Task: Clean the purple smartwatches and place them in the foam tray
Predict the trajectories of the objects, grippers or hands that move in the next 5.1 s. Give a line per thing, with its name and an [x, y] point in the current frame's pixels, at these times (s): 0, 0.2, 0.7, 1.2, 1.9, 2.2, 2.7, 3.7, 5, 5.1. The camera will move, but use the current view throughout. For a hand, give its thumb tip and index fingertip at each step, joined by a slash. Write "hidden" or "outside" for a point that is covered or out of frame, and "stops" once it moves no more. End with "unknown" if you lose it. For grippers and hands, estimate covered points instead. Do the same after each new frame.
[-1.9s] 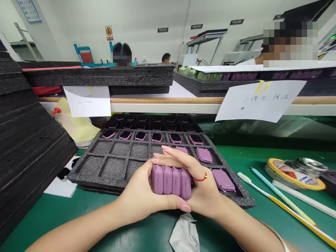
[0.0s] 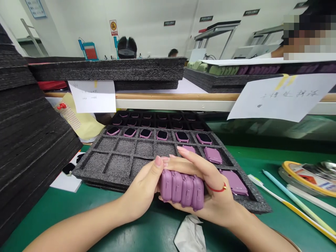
stack of purple smartwatches: [182, 189] [181, 189] [182, 184] [178, 183] [179, 185] [178, 185] [180, 188] [176, 184] [177, 187] [177, 187]
left hand: [162, 154]/[184, 165] [164, 156]/[185, 166] [166, 153]/[182, 164] [199, 211]/[183, 166] [201, 216]/[185, 169] [198, 214]/[185, 168] [203, 218]/[188, 172] [201, 210]/[185, 168] [180, 191]/[183, 171] [179, 191]/[182, 171]
right hand: [165, 194]/[181, 147] [166, 195]/[182, 146] [163, 197]/[176, 145] [165, 196]/[170, 151] [164, 193]/[170, 151] [164, 193]/[170, 150] [167, 193]/[177, 151] [167, 217]/[178, 151] [188, 162]/[158, 151] [189, 163]/[158, 151]

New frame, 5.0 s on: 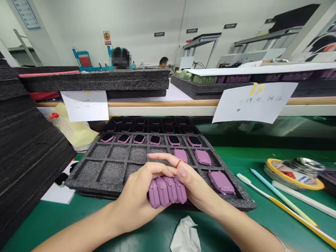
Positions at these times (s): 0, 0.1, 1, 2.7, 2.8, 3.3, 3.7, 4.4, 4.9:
stack of purple smartwatches: [167, 191] [167, 191] [172, 181] [165, 181] [164, 180] [168, 176] [171, 173] [169, 181] [169, 183]
left hand: [171, 195]/[171, 175] [170, 195]/[171, 175] [186, 227]/[158, 143] unknown
right hand: [175, 167]/[150, 157] [175, 168]/[150, 157] [157, 194]/[168, 138] [153, 216]/[156, 142] [153, 215]/[156, 142] [158, 189]/[163, 138] [159, 199]/[165, 136] [155, 193]/[163, 144] [156, 192]/[163, 144]

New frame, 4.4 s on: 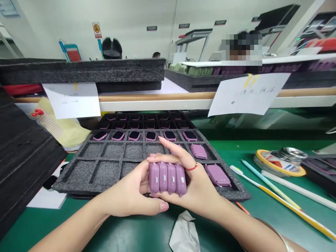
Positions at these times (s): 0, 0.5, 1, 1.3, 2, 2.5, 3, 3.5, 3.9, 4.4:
stack of purple smartwatches: [167, 178] [167, 180] [167, 179] [168, 180] [165, 185] [163, 187] [153, 166] [155, 174] [151, 167] [154, 172]
white cleaning cloth: [184, 233] [184, 233] [184, 233] [184, 233] [184, 233] [184, 233] [184, 233] outside [286, 177] [304, 151]
left hand: [170, 207]/[168, 162] [157, 198]/[168, 168] [168, 183]/[169, 167] [168, 182]/[169, 164] [175, 190]/[168, 163] [186, 197]/[169, 167] [171, 166]/[161, 151] [178, 187]/[166, 159] [171, 167]/[160, 153] [178, 181]/[164, 157]
right hand: [153, 192]/[160, 139] [154, 190]/[160, 139] [155, 190]/[161, 140] [156, 190]/[159, 140] [153, 195]/[160, 145] [153, 195]/[168, 147] [164, 210]/[172, 167] [195, 233]/[201, 248] [288, 162]/[297, 172] [298, 131]/[297, 136]

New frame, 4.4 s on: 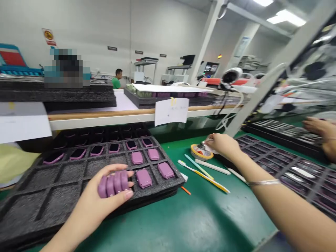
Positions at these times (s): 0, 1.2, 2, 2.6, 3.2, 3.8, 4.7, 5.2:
stack of purple smartwatches: [114, 184] [122, 188] [120, 190] [120, 189] [121, 198] [124, 202] stops
white cleaning cloth: [208, 143] [148, 171] [143, 188] [155, 223] [135, 251] stops
left hand: [133, 186]/[124, 168] [140, 198]/[129, 178] [136, 198]/[129, 179] [137, 197]/[128, 175] [137, 201]/[129, 180] [136, 206]/[134, 179] [139, 204]/[134, 181] [134, 208]/[133, 182]
right hand: [203, 132]/[204, 135] [139, 165]/[142, 168] [130, 181]/[133, 183] [138, 223]/[136, 212] [125, 179]/[111, 174] [134, 170]/[115, 189] [120, 200]/[115, 187] [138, 166]/[115, 183]

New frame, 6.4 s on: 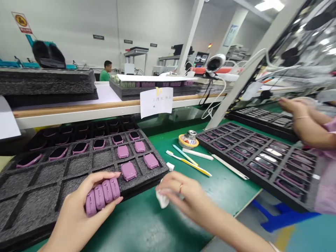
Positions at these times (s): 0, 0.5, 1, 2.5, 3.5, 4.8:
stack of purple smartwatches: [102, 195] [103, 197] [103, 198] [110, 200] [106, 209] [107, 206]
white cleaning cloth: [162, 199] [196, 133] [181, 130] [120, 188] [104, 214] [109, 221]
right hand: [162, 188]/[158, 194] [190, 128]/[192, 125] [176, 127]/[178, 127] [127, 176]/[124, 187] [116, 197]/[108, 208] [106, 202]/[104, 217]

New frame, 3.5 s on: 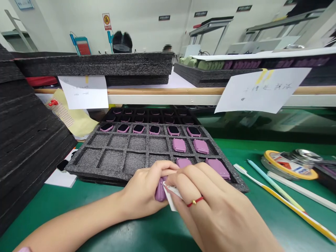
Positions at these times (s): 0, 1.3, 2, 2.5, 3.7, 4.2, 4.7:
stack of purple smartwatches: [163, 189] [164, 188] [164, 190] [166, 186] [166, 186] [174, 183] [169, 192]
white cleaning cloth: [171, 196] [180, 207] [174, 191] hidden [209, 238] stops
left hand: [173, 192]/[178, 168] [172, 191]/[166, 175] [174, 192]/[164, 177] [179, 198]/[168, 164] [181, 209]/[178, 171] [180, 198]/[172, 146] [176, 217]/[187, 167]
right hand: [181, 186]/[167, 190] [171, 185]/[166, 196] [171, 180]/[165, 187] unknown

